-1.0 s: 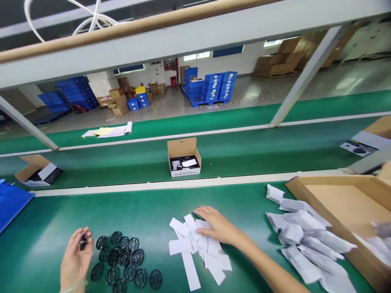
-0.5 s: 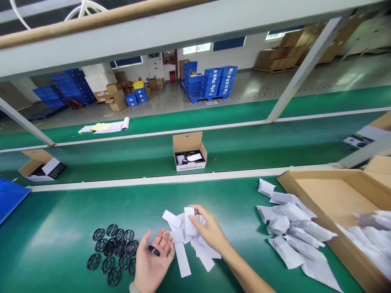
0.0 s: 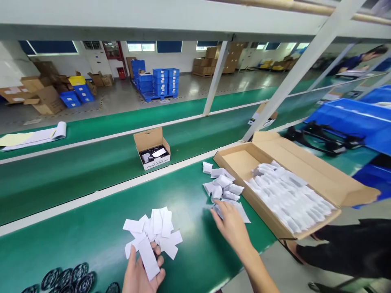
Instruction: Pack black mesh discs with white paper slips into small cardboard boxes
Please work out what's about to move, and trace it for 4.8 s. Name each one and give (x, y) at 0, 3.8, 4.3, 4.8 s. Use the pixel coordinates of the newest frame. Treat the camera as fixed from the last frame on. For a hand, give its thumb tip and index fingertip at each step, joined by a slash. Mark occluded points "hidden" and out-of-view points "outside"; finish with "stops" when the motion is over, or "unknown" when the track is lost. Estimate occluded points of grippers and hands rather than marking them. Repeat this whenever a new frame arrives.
small white pouch: (218, 212) hidden hidden (114, 168)
left hand: (141, 244)/(154, 246) (50, 185)/(48, 188) (63, 180)/(60, 182) (9, 254)/(12, 250)

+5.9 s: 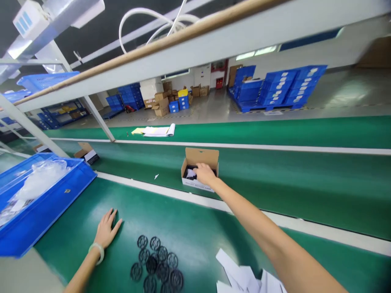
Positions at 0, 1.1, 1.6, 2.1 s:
small white pouch: (191, 173) (256, 193) stops
black mesh disc: hidden (180, 222) (182, 219) outside
left hand: (120, 219)/(118, 210) (208, 281)/(209, 236) (184, 222)/(183, 216) outside
right hand: (198, 172)/(195, 171) (238, 282)/(231, 251) outside outside

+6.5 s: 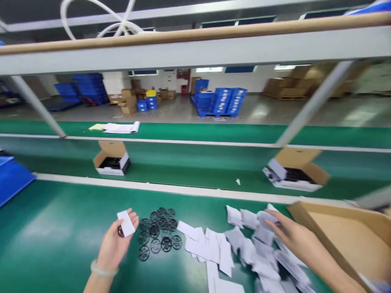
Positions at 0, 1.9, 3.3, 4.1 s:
white paper slip: (126, 223) (149, 172) stops
small white pouch: (266, 220) hidden (163, 168) (179, 167)
black mesh disc: hidden (161, 214) (161, 214) (169, 214)
left hand: (127, 220)/(131, 212) (142, 163)/(148, 164) (159, 185)/(162, 178) (172, 213)/(169, 213)

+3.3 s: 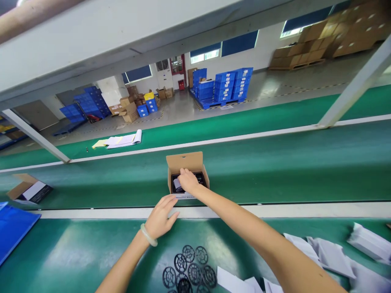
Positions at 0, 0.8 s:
small white pouch: (178, 184) (200, 184)
black mesh disc: (188, 253) (200, 255)
left hand: (178, 212)/(180, 200) (204, 257)/(201, 258)
right hand: (179, 178)/(179, 178) outside/(238, 284)

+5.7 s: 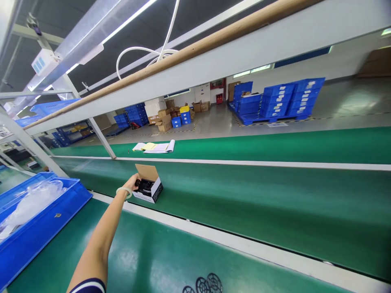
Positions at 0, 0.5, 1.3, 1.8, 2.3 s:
small white pouch: hidden hidden (172, 187) (171, 191) (180, 192)
left hand: (144, 175)/(143, 180) (158, 182)/(156, 183) (143, 230)/(145, 227) (143, 230)/(146, 226) (150, 231)/(150, 226)

